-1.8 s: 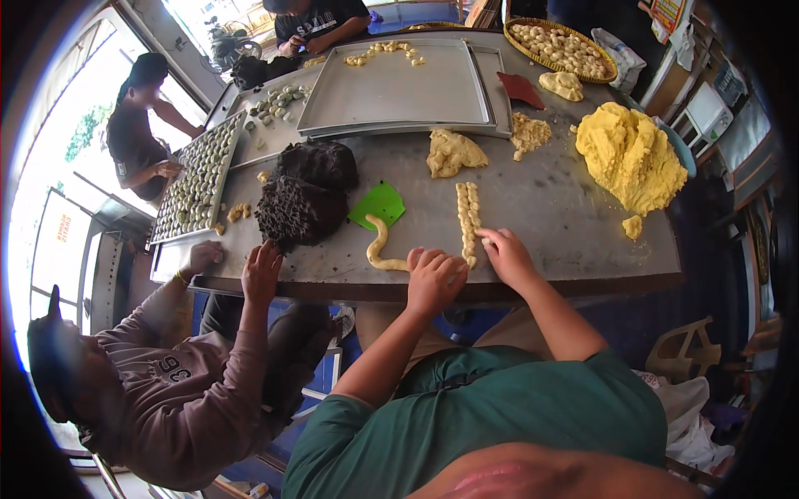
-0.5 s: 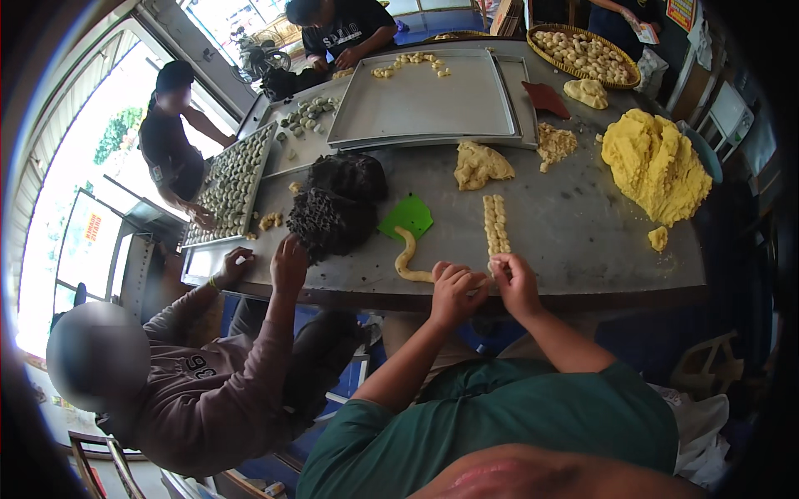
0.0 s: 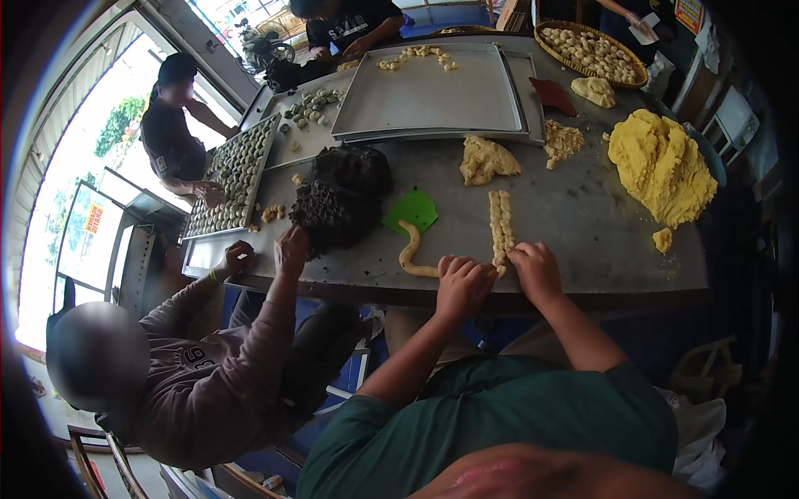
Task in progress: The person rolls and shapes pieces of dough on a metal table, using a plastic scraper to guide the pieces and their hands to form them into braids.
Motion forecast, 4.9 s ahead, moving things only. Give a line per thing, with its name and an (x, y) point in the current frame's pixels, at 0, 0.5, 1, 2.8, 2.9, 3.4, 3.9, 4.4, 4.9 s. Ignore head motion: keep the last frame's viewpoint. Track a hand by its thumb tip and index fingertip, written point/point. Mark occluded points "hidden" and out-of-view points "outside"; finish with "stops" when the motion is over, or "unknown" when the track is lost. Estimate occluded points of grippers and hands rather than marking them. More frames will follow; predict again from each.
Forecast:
left hand: (492, 277)/(489, 268) (492, 275)/(491, 257) (488, 277)/(487, 266) (488, 282)/(487, 273) (490, 283)/(488, 274) (492, 277)/(488, 271) (491, 277)/(487, 266) (489, 275)/(485, 264) (483, 262)/(479, 257)
right hand: (515, 259)/(511, 245) (493, 269)/(496, 264) (494, 270)/(493, 260) (496, 272)/(496, 264) (495, 272)/(495, 264) (495, 284)/(494, 270) (498, 268)/(497, 262) (492, 269)/(494, 259) (514, 256)/(511, 248)

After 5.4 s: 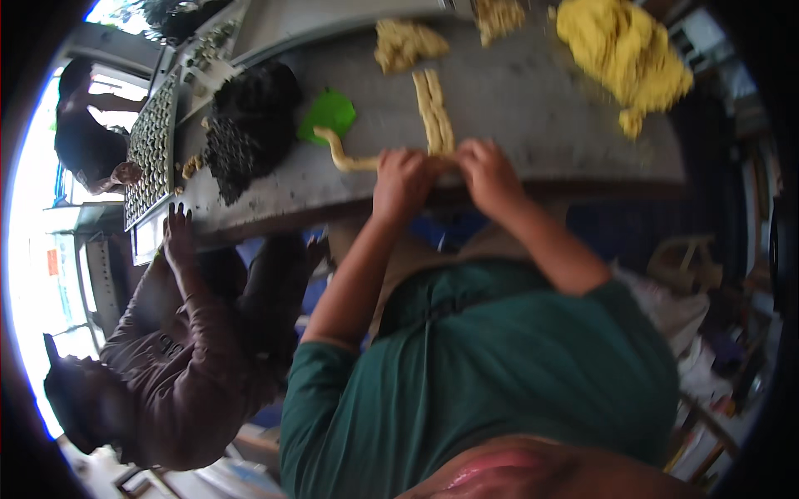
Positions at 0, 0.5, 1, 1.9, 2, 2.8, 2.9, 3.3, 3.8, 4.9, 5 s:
left hand: (431, 174)/(433, 166) (437, 170)/(430, 158) (413, 175)/(412, 165) (436, 163)/(431, 157) (435, 162)/(431, 156) (435, 166)/(432, 153) (432, 167)/(428, 156) (432, 170)/(428, 165) (440, 159)/(434, 155) (430, 166)/(426, 158) (432, 168)/(427, 160)
right hand: (460, 166)/(449, 150) (441, 151)/(443, 146) (420, 159)/(418, 151) (456, 78)/(451, 69) (452, 78)/(446, 70) (440, 160)/(440, 149) (438, 163)/(434, 149) (442, 153)/(445, 147) (458, 82)/(453, 74) (436, 160)/(437, 149) (436, 159)/(438, 150)

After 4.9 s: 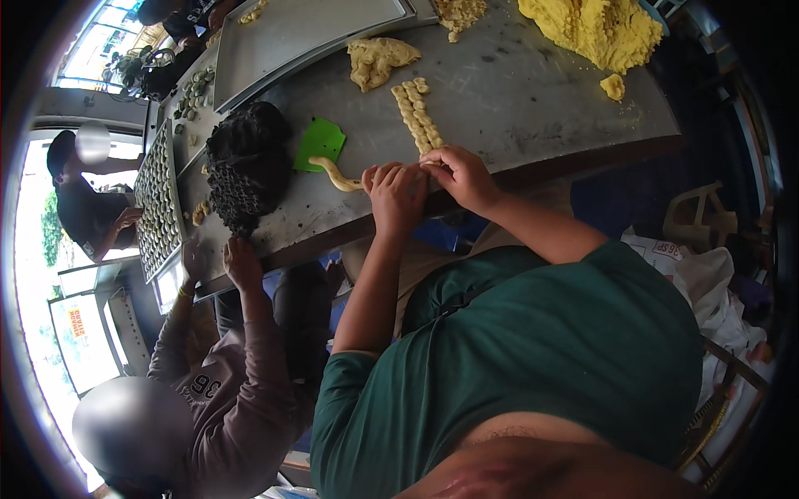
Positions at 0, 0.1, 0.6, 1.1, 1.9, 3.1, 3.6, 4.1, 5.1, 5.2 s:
right hand: (425, 168)/(424, 158) (426, 168)/(425, 159) (434, 92)/(427, 83) (419, 172)/(427, 165) (431, 140)/(427, 129) (429, 167)/(423, 157) (444, 126)/(439, 118) (439, 115)/(433, 100) (432, 163)/(428, 157) (438, 141)/(433, 129)

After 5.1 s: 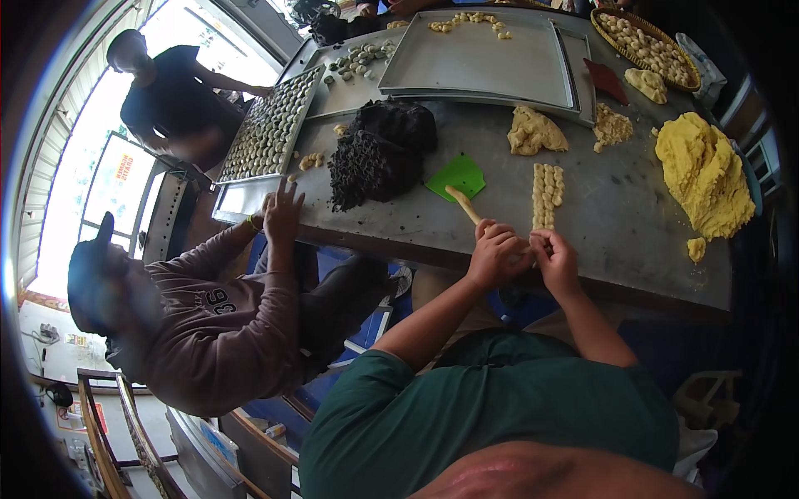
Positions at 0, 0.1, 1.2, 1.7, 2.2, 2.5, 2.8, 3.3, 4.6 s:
right hand: (535, 242)/(535, 236) (550, 227)/(551, 216) (533, 242)/(537, 234) (527, 244)/(528, 232) (560, 220)/(561, 209) (559, 221)/(557, 210) (523, 247)/(526, 237) (530, 244)/(531, 234) (524, 247)/(529, 234)

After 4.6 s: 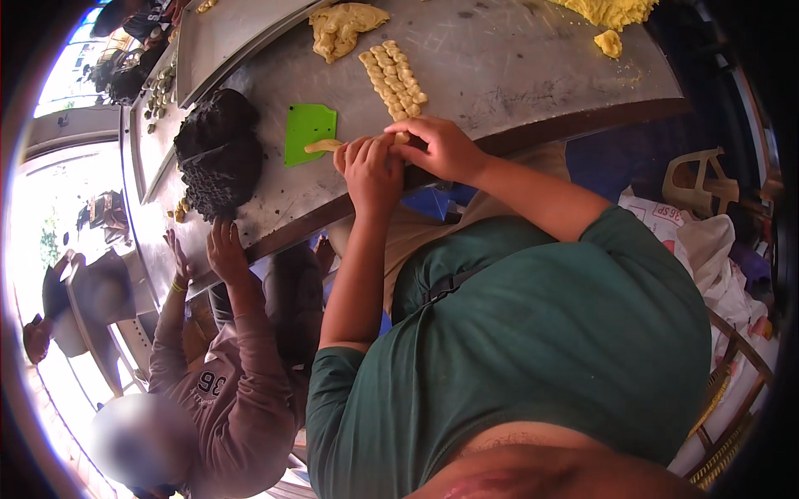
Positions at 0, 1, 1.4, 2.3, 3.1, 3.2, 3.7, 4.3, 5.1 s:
long pale dough rope: (328, 146) (333, 145) (337, 144) (332, 131) (346, 136) (346, 140) (364, 136) stops
left hand: (398, 148)/(391, 134) (408, 149)/(403, 140) (404, 150)/(397, 131) (315, 114)/(313, 107) (320, 113)/(321, 111) (303, 115)/(303, 113) (422, 146)/(412, 125) (424, 150)/(415, 141) (421, 136)/(415, 131)
right hand: (398, 147)/(395, 130) (425, 124)/(419, 107) (402, 139)/(399, 125) (435, 117)/(429, 101) (426, 128)/(422, 112) (429, 125)/(423, 109) (422, 135)/(426, 128) (426, 133)/(424, 125) (453, 115)/(449, 107)

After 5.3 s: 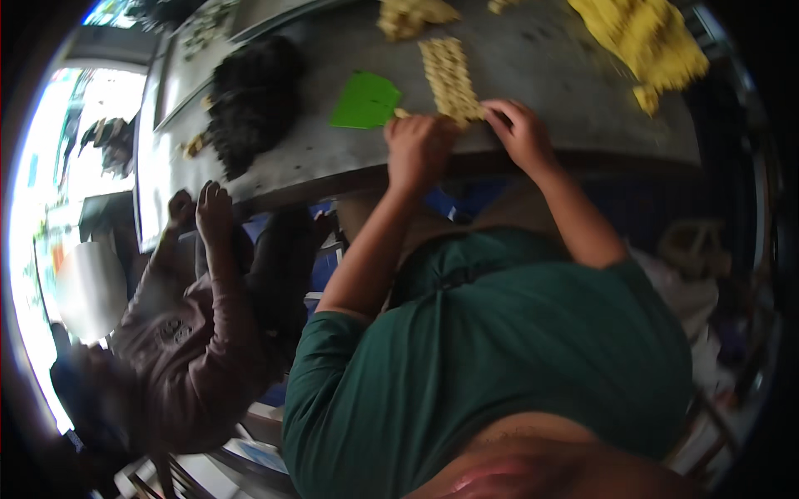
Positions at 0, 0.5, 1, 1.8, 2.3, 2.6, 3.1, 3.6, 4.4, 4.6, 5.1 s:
long pale dough rope: (402, 115) (415, 111) (421, 112) (416, 112) (421, 114) hidden hidden hidden hidden hidden hidden
right hand: (492, 114)/(493, 105) (483, 135)/(482, 120) (472, 128)/(468, 117) (479, 75)/(478, 61) (464, 128)/(465, 115) (470, 113)/(468, 99) (484, 57)/(479, 42) (467, 130)/(467, 119) (483, 50)/(482, 46) (482, 59)/(484, 52) (462, 128)/(461, 117)

